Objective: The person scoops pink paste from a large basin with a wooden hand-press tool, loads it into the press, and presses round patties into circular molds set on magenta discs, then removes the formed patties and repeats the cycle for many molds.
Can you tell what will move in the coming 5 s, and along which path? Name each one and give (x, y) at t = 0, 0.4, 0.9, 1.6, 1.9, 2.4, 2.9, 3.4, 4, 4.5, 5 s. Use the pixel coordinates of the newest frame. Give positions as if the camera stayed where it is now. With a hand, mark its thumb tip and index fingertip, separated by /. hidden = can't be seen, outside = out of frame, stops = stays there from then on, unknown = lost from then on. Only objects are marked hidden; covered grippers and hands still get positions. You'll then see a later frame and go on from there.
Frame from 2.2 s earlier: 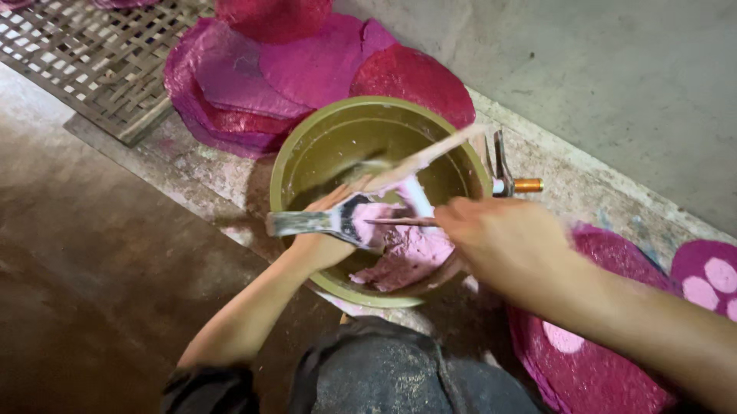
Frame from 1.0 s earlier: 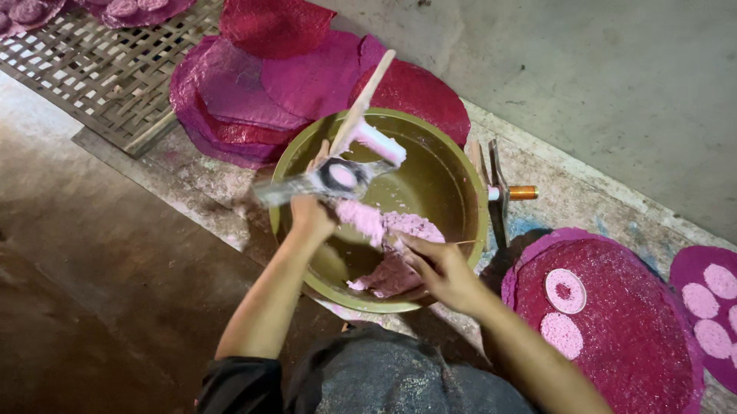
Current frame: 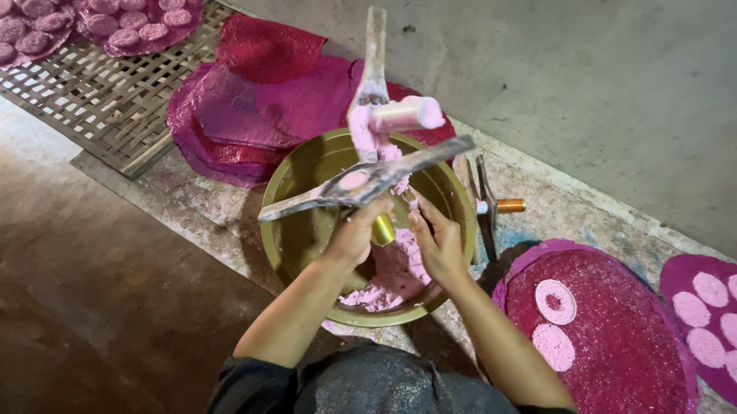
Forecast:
wooden press half with brass barrel: (359, 186) (379, 184) (309, 178) (407, 291) (464, 365) (605, 356) (597, 304) (590, 296) (698, 350) outside outside
wooden press half with white plunger: (371, 117) (394, 111) (305, 107) (539, 279) (529, 398) (692, 373) (644, 302) (627, 294) outside outside outside
thin wooden spatula: (408, 193) (421, 194) (389, 211) (414, 234) stops
thin white ring mold: (555, 302) (555, 302) (555, 302) (555, 302) (555, 302) (555, 302) (555, 302) (555, 302) (550, 302) (592, 371) (589, 393)
left hand: (386, 202)/(386, 193) (406, 208)/(406, 198) (340, 197)/(335, 179) (428, 322)/(438, 290) (487, 400)/(495, 374) (562, 288)/(643, 259) (577, 202)/(601, 208) (575, 196)/(596, 205) (523, 321)/(560, 272) (556, 391)/(611, 339) (631, 290)/(698, 321)
right hand: (412, 215)/(413, 191) (424, 207)/(428, 186) (400, 227)/(398, 207) (543, 294)/(511, 219) (522, 413)/(540, 385) outside (672, 342)/(622, 366) (641, 331)/(611, 367) outside/(688, 365) outside outside

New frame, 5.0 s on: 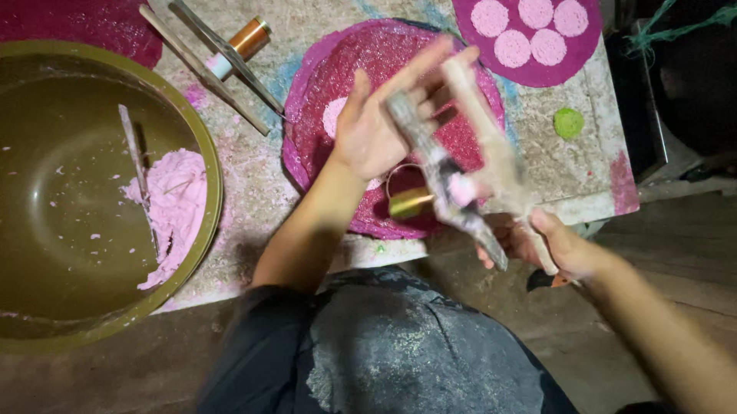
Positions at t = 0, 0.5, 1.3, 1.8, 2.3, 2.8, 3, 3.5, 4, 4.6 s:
wooden press half with brass barrel: (447, 193) (415, 182) (407, 175) (416, 172) (422, 144) (564, 152) (561, 153) (444, 156) (409, 142) (406, 127)
wooden press half with white plunger: (497, 167) (448, 154) (435, 151) (446, 147) (468, 146) (610, 169) (606, 168) (480, 145) (427, 115) (424, 106)
thin white ring mold: (409, 187) (409, 187) (409, 187) (409, 187) (409, 187) (419, 178) (417, 136) (412, 146) stops
left hand: (356, 76)/(442, 57) (331, 80)/(347, 94) (329, 65)/(344, 82) (348, 64)/(361, 79) (374, 92)/(401, 84) (416, 207)/(419, 126) (416, 168)/(419, 86) (367, 62)/(434, 57) (306, 33)/(345, 63) (309, 18)/(344, 50)
right hand: (534, 207)/(476, 223) (483, 177)/(482, 225) (458, 177)/(468, 206) (473, 169)/(476, 196) (490, 181)/(469, 186) (610, 215)/(555, 190) (602, 214)/(550, 193) (510, 180)/(491, 210) (457, 132)/(467, 163) (451, 124)/(461, 136)

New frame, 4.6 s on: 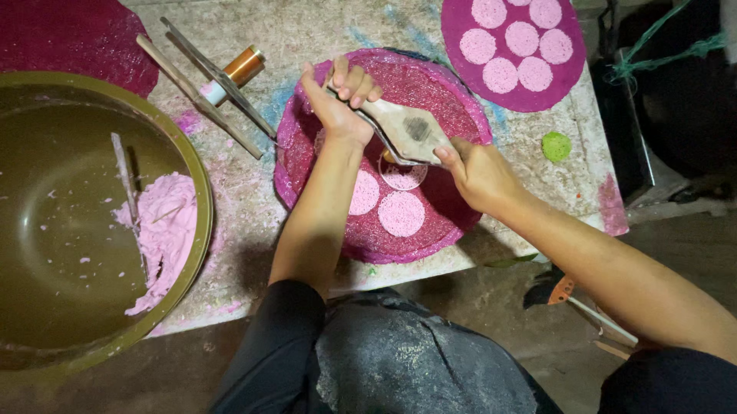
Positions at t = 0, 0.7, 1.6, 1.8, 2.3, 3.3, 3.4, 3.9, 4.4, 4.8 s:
wooden press half with brass barrel: (397, 152) (354, 177) (31, 357) (5, 324) (23, 342) (49, 312) (68, 284) (23, 299) outside (77, 260)
wooden press half with white plunger: (415, 131) (386, 130) (131, 279) (5, 219) outside (35, 228) (51, 211) outside outside (82, 186)
thin wooden spatula: (130, 201) (130, 201) (130, 201) (130, 201) (130, 210) (130, 231) (80, 249) (42, 256) (12, 240) (10, 269)
left hand: (303, 49)/(336, 79) (406, 202)/(407, 174) (49, 375)/(94, 338) (64, 318)/(69, 299) (46, 294)/outside (67, 292)/outside (91, 276)/(46, 253) (41, 284)/outside (35, 268)/(9, 251) (86, 251)/(72, 232)
right hand: (441, 149)/(451, 160) (444, 191)/(473, 153) (131, 193)/(96, 197) (37, 162)/outside (203, 216)/(204, 211) (141, 227)/(152, 214) (90, 252)/(94, 231) (118, 231)/(102, 221) (99, 230)/(65, 224) (57, 275)/(23, 265)

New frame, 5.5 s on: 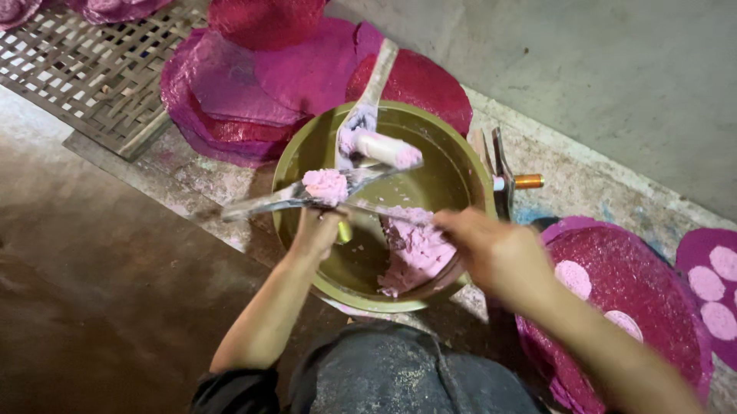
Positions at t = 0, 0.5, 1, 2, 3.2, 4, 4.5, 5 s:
wooden press half with brass barrel: (325, 192) (381, 224) (344, 189) (424, 268) (691, 389) (653, 324) outside outside
wooden press half with white plunger: (359, 136) (427, 188) (372, 130) (508, 234) outside (699, 339) outside outside
thin wooden spatula: (391, 214) (395, 230) (399, 243) hidden (431, 252) stops
thin white ring mold: (622, 330) (622, 330) (622, 330) (622, 330) (622, 330) (622, 330) (594, 334) (607, 271)
round crimson mesh mat stack: (613, 320) (613, 320) (613, 320) (613, 320) (613, 320) (613, 320) (613, 320) (596, 316)
left hand: (355, 207)/(356, 197) (393, 228)/(395, 197) (362, 181)/(350, 151) (426, 297)/(443, 273) (695, 268)/outside (665, 219)/(692, 240) (569, 348)/(623, 314) (599, 236)/(580, 196)
right hand: (455, 234)/(443, 211) (421, 246)/(416, 233) (407, 255)/(399, 224) (550, 230)/(482, 172) outside (708, 379)/(651, 392) outside outside

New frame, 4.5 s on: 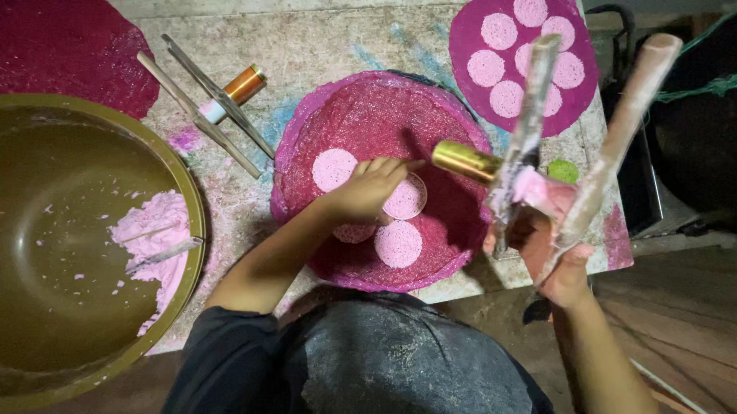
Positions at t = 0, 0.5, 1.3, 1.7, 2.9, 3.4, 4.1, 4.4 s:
wooden press half with brass barrel: (509, 178) (568, 223) (494, 206) (473, 217) (348, 214) (339, 224) (323, 197) (446, 182)
wooden press half with white plunger: (582, 209) (636, 260) (557, 236) (538, 242) (373, 192) (357, 197) (354, 190) (486, 183)
thin white ring mold: (403, 195) (386, 125) (386, 125) (349, 213) (338, 225) stops
round crimson mesh mat stack: (382, 181) (390, 183) (367, 187) stops
left hand: (388, 224)/(415, 162) (353, 97)/(317, 60) (325, 238)/(310, 208) (345, 250)/(348, 238) (257, 134)/(276, 149) (237, 131)/(263, 146) (222, 126)/(263, 126) (348, 246)/(335, 177)
right hand: (591, 255)/(513, 198) (625, 312)/(543, 246) (551, 286)/(476, 232) (532, 296)/(466, 238) (397, 208)/(422, 228) (382, 209)/(402, 237) (387, 206)/(390, 199) (489, 247)/(453, 210)

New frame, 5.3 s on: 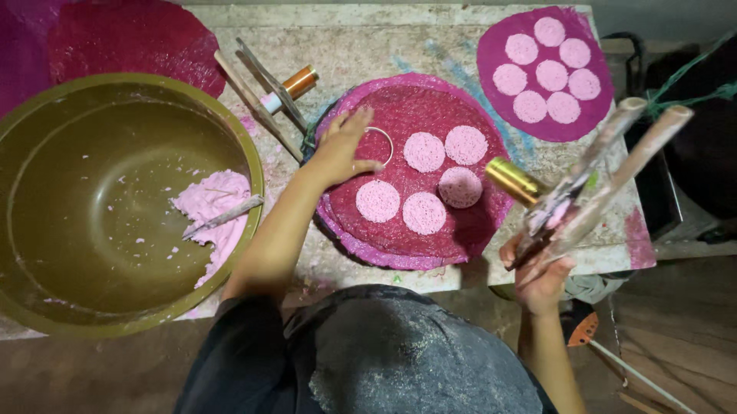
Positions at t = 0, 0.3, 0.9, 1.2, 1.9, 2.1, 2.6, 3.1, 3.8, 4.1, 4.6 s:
wooden press half with brass barrel: (547, 207) (517, 206) (534, 210) (531, 205) (332, 250) (291, 293) (60, 312) (90, 282) (76, 268) (68, 300) (81, 285)
wooden press half with white plunger: (585, 216) (552, 215) (567, 216) (564, 215) (381, 255) (316, 316) (250, 268) (83, 201) (33, 198) (17, 225) (25, 221)
thin wooden spatula: (223, 217) (223, 217) (223, 217) (223, 217) (223, 217) (223, 217) (223, 217) (223, 217) (223, 217) (218, 219) (230, 234)
thin white ring mold: (371, 148) (369, 149) (277, 77) (292, 97) (370, 139) stops
left hand: (384, 167)/(379, 106) (366, 194)/(378, 174) (303, 97)/(302, 90) (311, 95)/(314, 86) (346, 291)/(353, 231) (283, 341)/(282, 287) (100, 336)/(121, 311) (123, 274)/(105, 261) (88, 254)/(41, 239) (88, 267)/(36, 260) (93, 262)/(44, 255)
right hand: (577, 266)/(533, 224) (545, 266)/(506, 224) (560, 260)/(515, 226) (562, 251)/(513, 222) (404, 264)/(381, 210) (331, 311)/(309, 273) (279, 243)/(262, 225) (93, 311)/(31, 224) (94, 266)/(35, 269) (257, 210)/(242, 196) (267, 235)/(255, 231)

